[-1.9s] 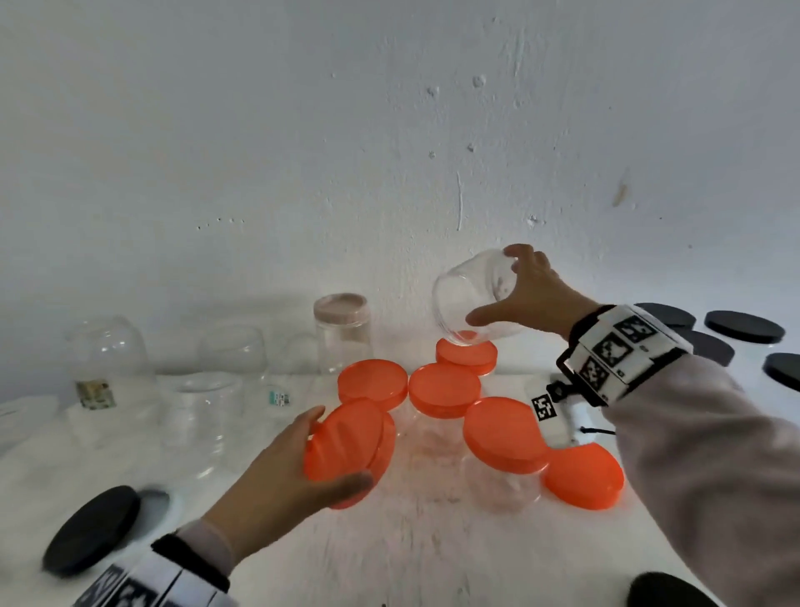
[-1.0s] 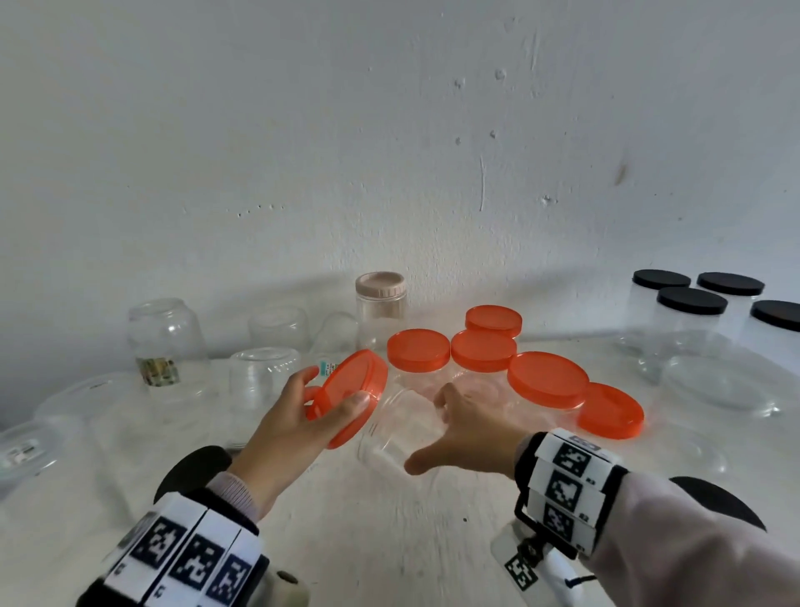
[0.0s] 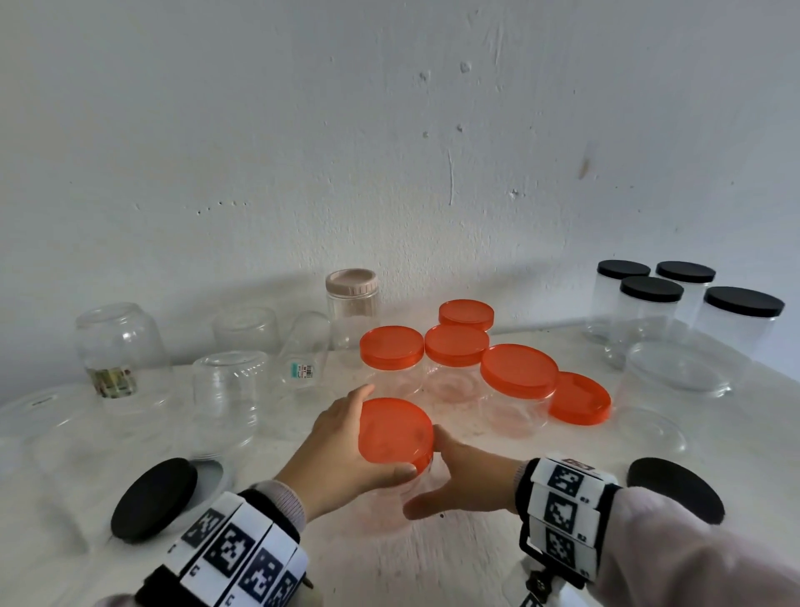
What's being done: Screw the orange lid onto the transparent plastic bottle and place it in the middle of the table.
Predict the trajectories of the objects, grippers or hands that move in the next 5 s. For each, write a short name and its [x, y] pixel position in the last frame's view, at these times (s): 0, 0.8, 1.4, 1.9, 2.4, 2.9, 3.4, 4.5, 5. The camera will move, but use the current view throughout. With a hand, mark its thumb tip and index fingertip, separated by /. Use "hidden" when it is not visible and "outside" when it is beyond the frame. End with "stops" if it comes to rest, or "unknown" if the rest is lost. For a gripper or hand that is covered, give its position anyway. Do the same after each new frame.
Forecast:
orange lid: [395, 434] [383, 449] stops
short wide clear jar: [398, 482] [387, 494] [388, 494] stops
left hand: [421, 469]/[374, 376] [388, 509]/[362, 420] stops
right hand: [400, 510]/[412, 427] [382, 489]/[340, 411] [364, 482]/[346, 413] [352, 481]/[345, 412] [355, 480]/[343, 414] [349, 483]/[351, 413] [352, 471]/[364, 410] [344, 488]/[354, 411] [350, 490]/[363, 407]

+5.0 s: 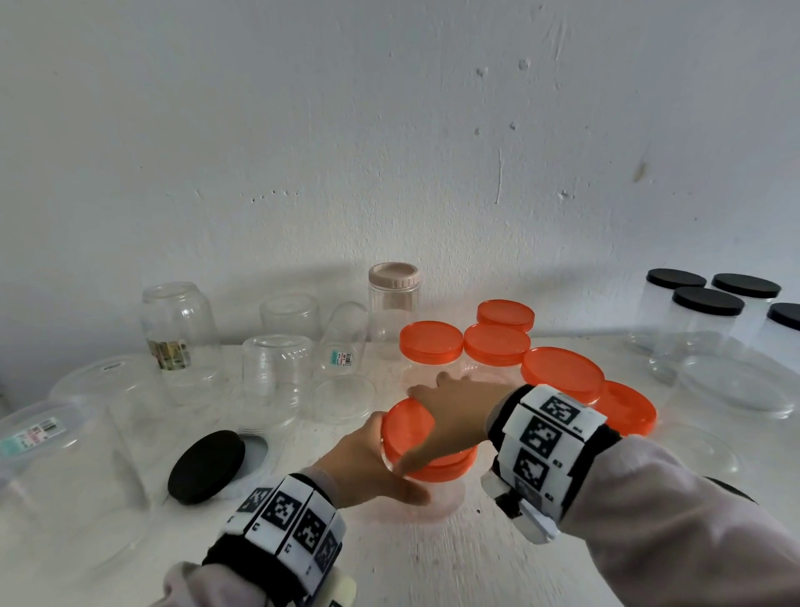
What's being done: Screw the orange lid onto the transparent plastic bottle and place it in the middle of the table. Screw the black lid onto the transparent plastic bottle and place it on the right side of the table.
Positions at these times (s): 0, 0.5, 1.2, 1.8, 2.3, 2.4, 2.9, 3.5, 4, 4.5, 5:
orange lid: [429, 442] [423, 444] [441, 439] [467, 388] [456, 392] stops
short wide clear jar: [429, 489] [429, 493] [449, 478] [473, 429] [463, 432] stops
black lid: [206, 467] [206, 467] [206, 467] [206, 467] [200, 468] [196, 470] [239, 435] [440, 344] [457, 339] [422, 364] [379, 380]
tall clear plastic bottle: [71, 484] [71, 484] [71, 484] [69, 489] [21, 450] [8, 451] [79, 411] [289, 372] [368, 412] [378, 431] [380, 444]
left hand: [429, 498]/[405, 416] [431, 500]/[402, 414] [346, 460]/[329, 394] [130, 442]/[70, 384] [54, 421]/outside [40, 421]/outside [33, 419]/outside [279, 398]/[284, 422] [394, 464]/[350, 417] [407, 474]/[362, 404] [409, 441]/[365, 371]
right hand: [393, 476]/[404, 397] [392, 470]/[408, 398] [428, 452]/[436, 380] [451, 401]/[451, 368] [207, 491]/[216, 424] [189, 506]/[201, 428] [238, 464]/[251, 388] [419, 352]/[436, 326] [431, 353]/[449, 306] [408, 392]/[399, 323] [385, 409]/[337, 356]

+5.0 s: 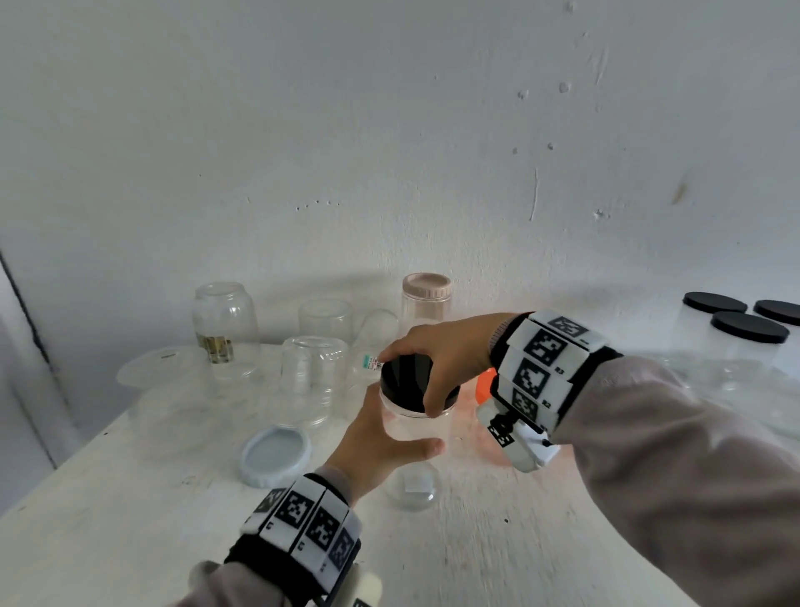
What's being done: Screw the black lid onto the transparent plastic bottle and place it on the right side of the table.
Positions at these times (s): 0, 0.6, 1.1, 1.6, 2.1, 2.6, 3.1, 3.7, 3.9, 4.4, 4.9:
right hand: [423, 412]/[378, 358] [397, 413]/[383, 364] [409, 410]/[380, 356] [387, 408]/[396, 363] [403, 419]/[382, 363] [385, 414]/[394, 364] [401, 422]/[387, 363] [397, 419]/[400, 367] [407, 422]/[376, 361] [396, 421]/[391, 364] [380, 410]/[405, 371]

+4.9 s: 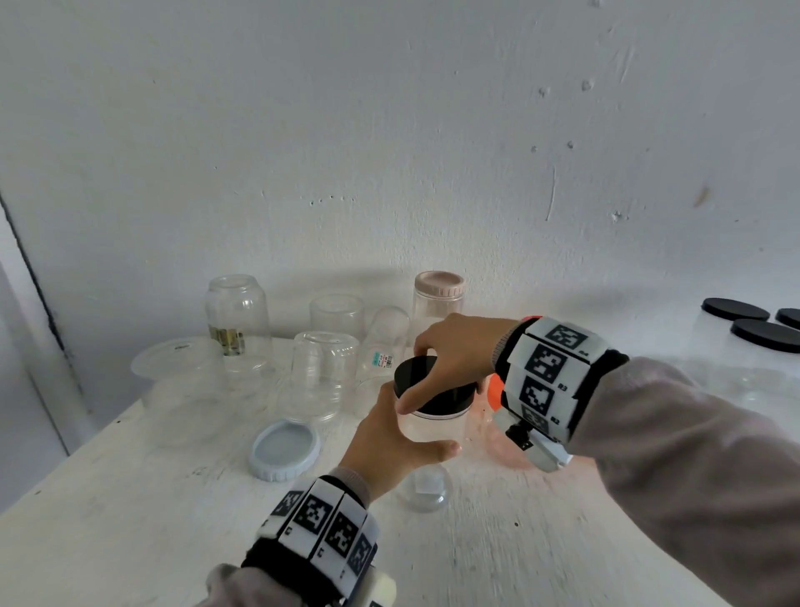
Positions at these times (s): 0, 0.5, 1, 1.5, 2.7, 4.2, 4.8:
right hand: [393, 409]/[417, 370] [400, 413]/[387, 368] [406, 417]/[381, 375] [415, 418]/[383, 375] [392, 406]/[398, 369] [390, 406]/[400, 365] [389, 406]/[394, 365]

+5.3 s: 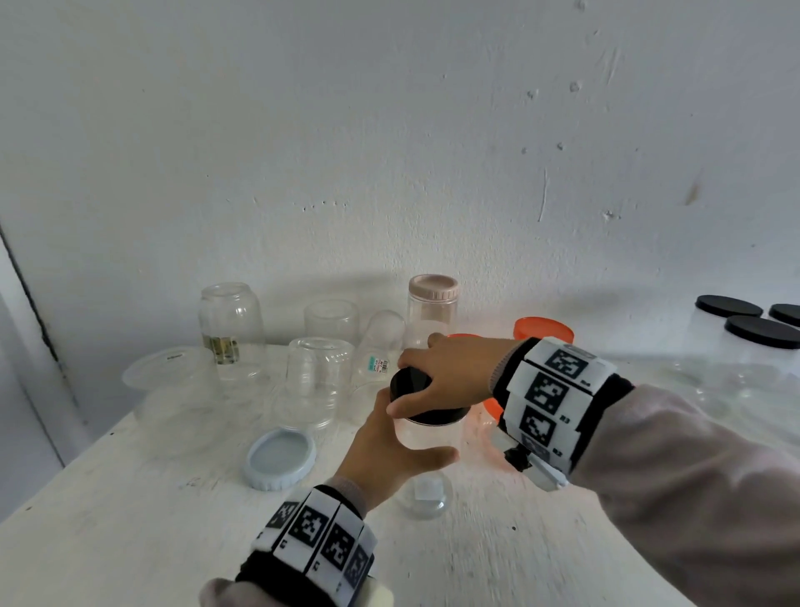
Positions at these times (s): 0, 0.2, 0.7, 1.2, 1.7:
right hand: [383, 412]/[396, 370] [414, 427]/[380, 375] [406, 426]/[383, 371] [400, 418]/[379, 369] [401, 416]/[382, 368]

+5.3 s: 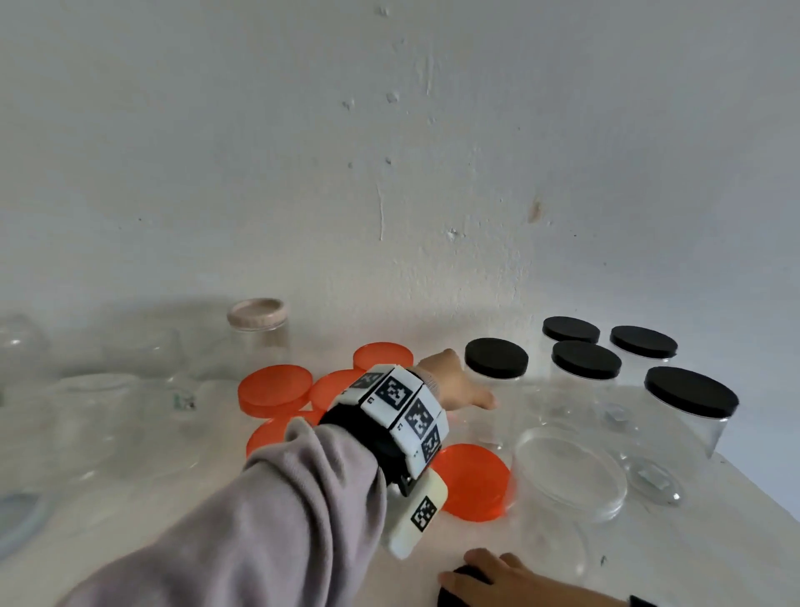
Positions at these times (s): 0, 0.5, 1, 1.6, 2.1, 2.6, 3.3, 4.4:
black lid: hidden [467, 593] [441, 603] outside [199, 592] [159, 450] [129, 415] [113, 440]
clear plastic bottle with teal label: [181, 407] [181, 407] [181, 407] [187, 401] [109, 419] outside [144, 487] [105, 514]
left hand: [495, 400]/[459, 368] [264, 400]/[264, 377] unknown

